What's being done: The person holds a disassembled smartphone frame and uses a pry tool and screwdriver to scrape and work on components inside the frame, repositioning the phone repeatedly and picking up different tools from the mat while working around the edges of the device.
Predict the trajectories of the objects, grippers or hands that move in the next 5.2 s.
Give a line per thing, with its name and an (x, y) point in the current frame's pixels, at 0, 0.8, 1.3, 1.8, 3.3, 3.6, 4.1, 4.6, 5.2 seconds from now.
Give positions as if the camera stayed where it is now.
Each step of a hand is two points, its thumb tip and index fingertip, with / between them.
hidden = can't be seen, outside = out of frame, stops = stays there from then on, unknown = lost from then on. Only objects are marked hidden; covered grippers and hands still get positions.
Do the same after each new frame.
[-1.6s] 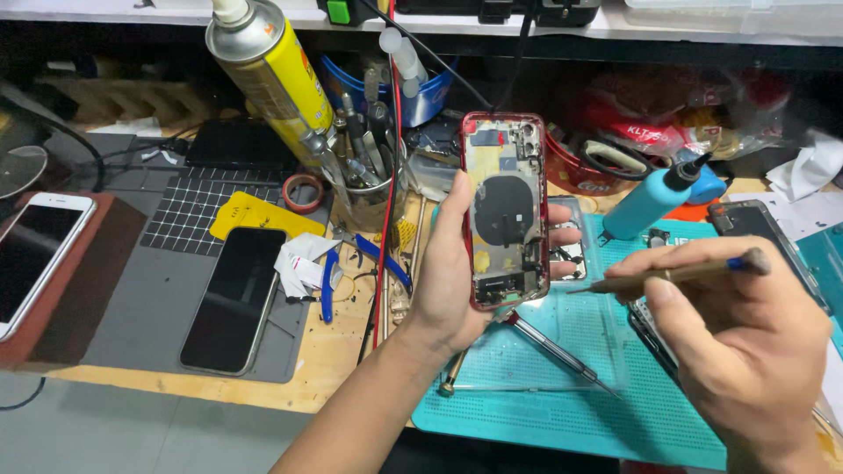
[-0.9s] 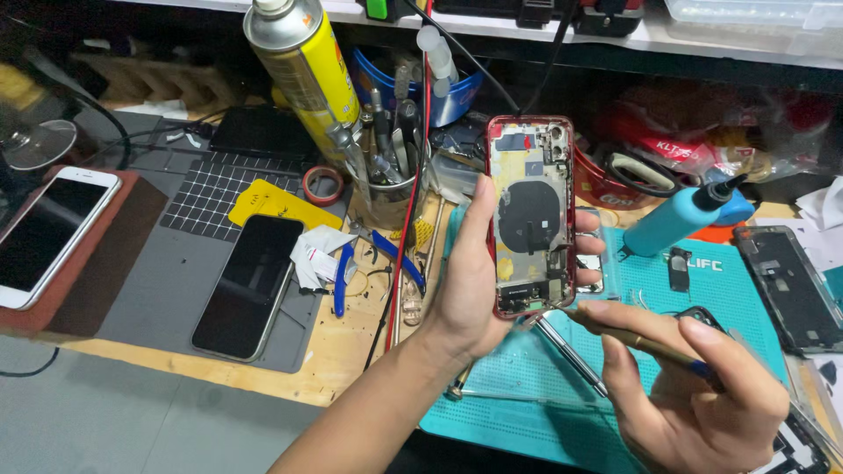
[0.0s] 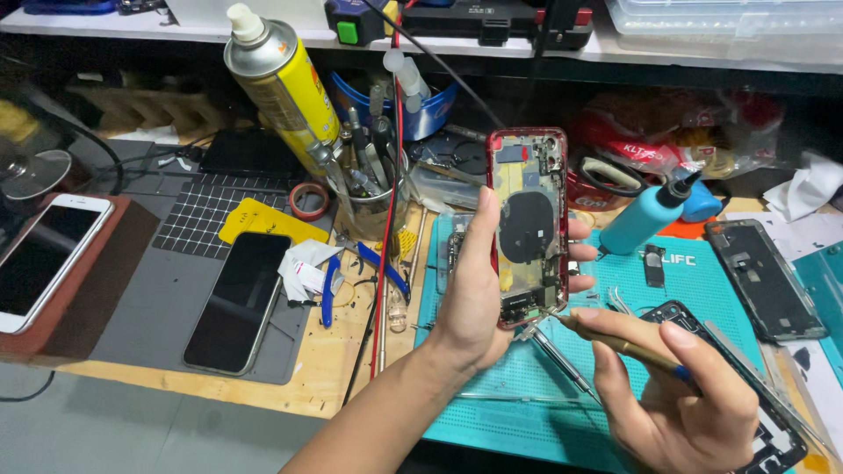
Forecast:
red smartphone frame: (528, 226) (508, 225) (500, 228) (513, 215) (456, 223) (450, 227) (449, 233) (453, 234) (484, 233)
bronze screwdriver with blue ring: (630, 349) (633, 326) (601, 309) hidden (566, 308) (572, 314) (591, 293) (636, 282) (667, 310)
left hand: (478, 193)/(567, 206) (456, 208)/(552, 216) (528, 265)/(549, 215) (533, 296)/(534, 226) (477, 256)/(510, 205) (469, 248)/(503, 205) (454, 232)/(497, 197) (469, 235)/(488, 188) (461, 206)/(545, 184)
right hand: (595, 351)/(675, 321) (602, 320)/(683, 289) (566, 308)/(570, 297) (540, 302)/(537, 330) (534, 316)/(550, 302) (558, 313)/(563, 310) (571, 308)/(576, 287) (623, 284)/(601, 273) (641, 314)/(647, 310)

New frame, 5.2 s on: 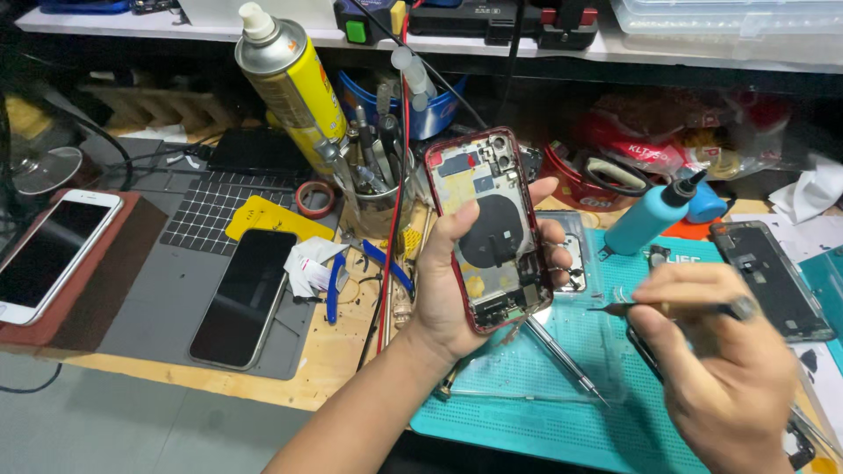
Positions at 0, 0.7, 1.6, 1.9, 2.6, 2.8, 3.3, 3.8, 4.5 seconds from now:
red smartphone frame: (489, 230) (482, 227) (499, 220) (553, 235) (486, 191) (456, 192) (495, 206) (476, 212) (471, 216)
bronze screwdriver with blue ring: (672, 309) (616, 322) (554, 332) (549, 326) (538, 311) (541, 315) (547, 324) stops
left hand: (466, 203)/(550, 183) (473, 202)/(527, 176) (531, 265)/(537, 204) (559, 303)/(565, 225) (512, 241)/(534, 188) (469, 213)/(519, 176) (520, 267)/(540, 203) (504, 257)/(529, 204) (494, 251)/(522, 192)
right hand: (646, 313)/(652, 310) (590, 328)/(663, 275) (545, 334)/(560, 328) (547, 306)/(537, 339) (519, 312)/(534, 299) (527, 319)/(525, 319) (529, 328)/(528, 316) (520, 334)/(526, 307) (528, 327)/(525, 310)

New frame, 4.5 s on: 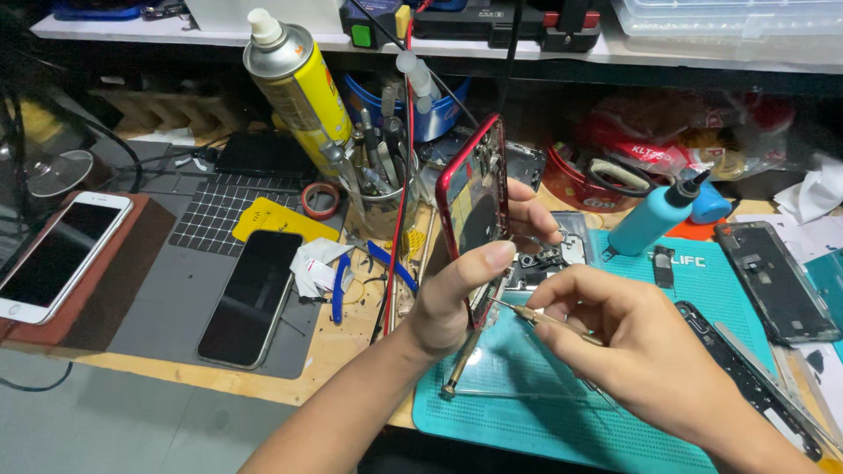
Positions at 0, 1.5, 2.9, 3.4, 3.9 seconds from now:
red smartphone frame: (476, 217) (463, 222) (472, 230) (511, 252) (497, 245)
bronze screwdriver with blue ring: (553, 325) (615, 277) (622, 296) (549, 347) (576, 326)
left hand: (498, 252)/(526, 193) (434, 196)/(514, 173) (445, 201)/(526, 183) (504, 213)/(560, 222) (472, 194)/(555, 209)
right hand: (532, 328)/(529, 311) (605, 277)/(602, 272) (614, 310)/(592, 272) (543, 358)/(520, 309) (557, 338)/(547, 324)

